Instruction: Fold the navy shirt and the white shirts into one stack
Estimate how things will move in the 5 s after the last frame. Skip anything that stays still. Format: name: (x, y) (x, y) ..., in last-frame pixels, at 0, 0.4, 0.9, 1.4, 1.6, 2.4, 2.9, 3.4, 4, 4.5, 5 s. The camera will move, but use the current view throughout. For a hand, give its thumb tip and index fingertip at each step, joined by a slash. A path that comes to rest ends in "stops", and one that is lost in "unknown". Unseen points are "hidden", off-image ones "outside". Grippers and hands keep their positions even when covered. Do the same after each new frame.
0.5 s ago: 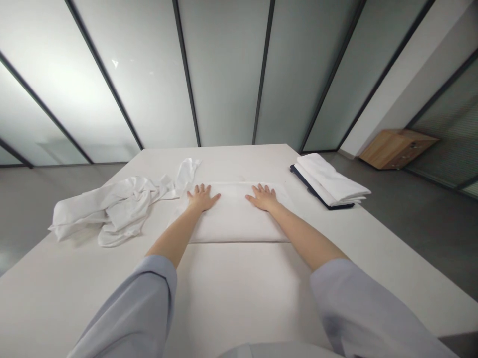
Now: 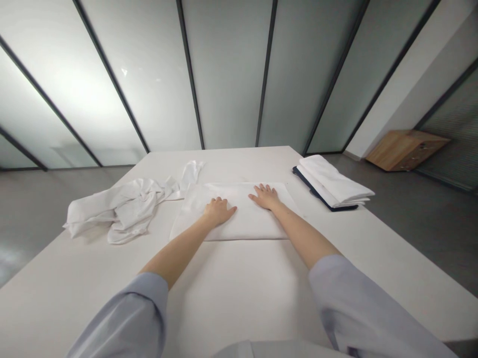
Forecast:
white shirt: (239, 211) (240, 197) (241, 200) (238, 199) (237, 194) (238, 210) (236, 214) (237, 219) (237, 221) (237, 223) (237, 215)
left hand: (234, 207)/(226, 205) (236, 203)/(229, 195) (219, 207)/(213, 198) (211, 224)/(215, 211) (223, 220)/(224, 209) (222, 201)/(223, 199) (212, 203)/(207, 198) (211, 199)/(203, 193) (208, 198)/(210, 194) (212, 209)/(213, 196) (210, 200)/(210, 195)
right hand: (250, 196)/(255, 188) (239, 197)/(241, 191) (263, 205)/(267, 198) (269, 198)/(276, 189) (260, 194)/(262, 183) (256, 199)/(253, 196) (260, 199)/(261, 197) (262, 199)/(261, 192) (264, 202)/(256, 193) (265, 207)/(256, 195) (267, 198)/(262, 195)

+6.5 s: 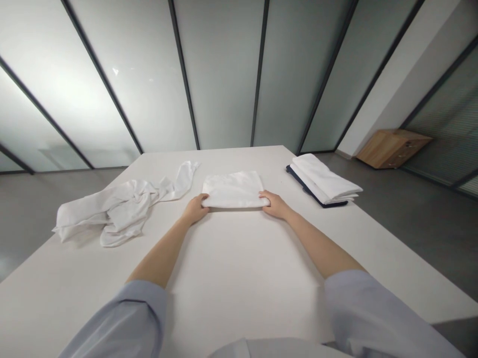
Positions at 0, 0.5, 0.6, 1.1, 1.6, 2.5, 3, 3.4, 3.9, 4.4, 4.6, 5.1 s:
white shirt: (234, 190) (234, 195) (235, 196) (234, 195) (232, 200) (232, 202) (230, 203) (240, 203) (282, 193) (317, 159) (324, 160) (319, 171)
left hand: (207, 209)/(209, 196) (207, 212)/(210, 204) (206, 212)/(211, 201) (207, 201)/(205, 203) (199, 199)/(196, 192) (206, 199)/(201, 189) (198, 198)/(194, 190) (198, 199)/(197, 193) (201, 201)/(200, 196) stops
right hand: (264, 208)/(257, 198) (261, 213)/(256, 204) (261, 211)/(256, 203) (262, 199)/(260, 199) (262, 197)/(262, 188) (250, 200)/(254, 202) (238, 205)/(240, 202) (249, 203)/(248, 200) (287, 189)/(294, 190) (323, 155)/(336, 159) (328, 157)/(342, 158) (331, 164)/(339, 159)

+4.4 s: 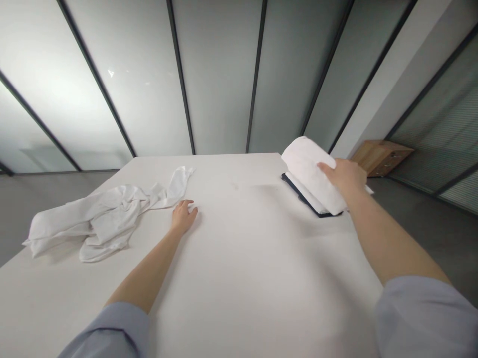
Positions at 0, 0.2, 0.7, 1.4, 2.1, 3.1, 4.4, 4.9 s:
white shirt: (312, 169) (318, 169) (314, 180) (323, 182) stops
white shirt: (108, 216) (108, 216) (108, 216) (108, 216) (108, 216) (165, 216) (199, 203) (206, 203)
left hand: (194, 209)/(194, 204) (194, 209)/(194, 204) (195, 210)/(194, 204) (196, 212)/(196, 209) (189, 212)/(182, 208) (211, 215)/(215, 207) (205, 212)/(205, 201) (203, 209)/(198, 203)
right hand: (318, 165)/(330, 169) (323, 167)/(336, 168) (326, 174)/(333, 170) (245, 211)/(243, 206) (246, 212)/(244, 206) (251, 204)/(250, 206) (256, 208)/(258, 202) (241, 214)/(244, 221)

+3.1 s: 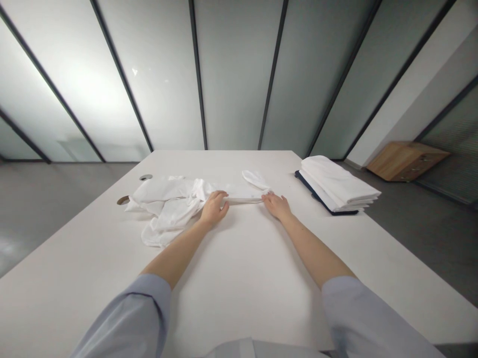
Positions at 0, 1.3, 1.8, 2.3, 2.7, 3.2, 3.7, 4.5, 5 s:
white shirt: (183, 202) (214, 193) (220, 193) (230, 198) (233, 212) (237, 212) (240, 216) (234, 202) (236, 193)
left hand: (225, 203)/(229, 197) (219, 200)/(220, 190) (217, 198)/(213, 193) (228, 207)/(229, 199) (215, 200)/(215, 194) (204, 193)/(197, 197) (219, 210)/(216, 194) (226, 205)/(221, 195) (206, 197)/(200, 190)
right hand: (263, 196)/(262, 199) (267, 201)/(270, 196) (253, 205)/(256, 213) unknown

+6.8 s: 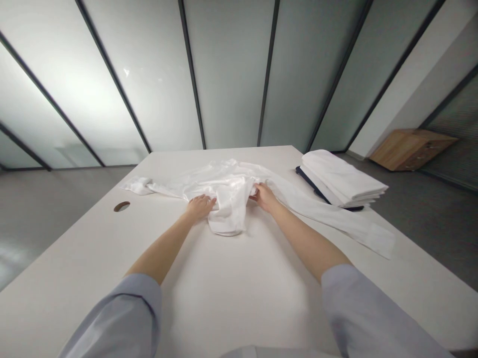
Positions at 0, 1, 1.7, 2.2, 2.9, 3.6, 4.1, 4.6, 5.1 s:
white shirt: (232, 193) (236, 193) (236, 194) (233, 209) (230, 224) (231, 237) stops
left hand: (213, 202)/(212, 201) (216, 201)/(212, 200) (205, 187)/(203, 186) (193, 199)/(195, 203) (202, 201)/(193, 199) (204, 206)/(195, 202) (211, 201)/(204, 193) stops
right hand: (253, 185)/(252, 185) (240, 210)/(243, 200) (246, 205)/(247, 200) (251, 203)/(251, 209) (251, 209)/(253, 201) (253, 205)/(257, 196) (251, 199)/(256, 190) (287, 198)/(290, 188) (312, 192)/(307, 188)

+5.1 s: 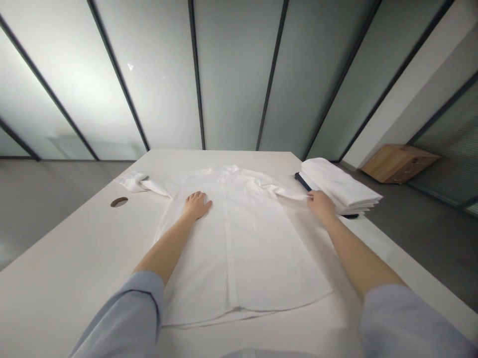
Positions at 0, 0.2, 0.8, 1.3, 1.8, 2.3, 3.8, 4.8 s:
white shirt: (232, 241) (232, 241) (232, 241) (231, 242) (234, 241) (232, 239) (232, 240) (229, 251)
left hand: (210, 201)/(206, 196) (210, 202)/(206, 196) (209, 202)/(206, 196) (210, 202)/(206, 196) (205, 193)/(205, 193) (205, 209)/(200, 208) (205, 204)/(203, 195) (211, 205)/(205, 196)
right hand: (311, 199)/(307, 194) (291, 168)/(285, 163) (272, 191)/(277, 187) (295, 180)/(292, 181) (256, 165)/(251, 166) (265, 197)/(268, 191) (263, 195)/(264, 186) (242, 191)/(246, 184)

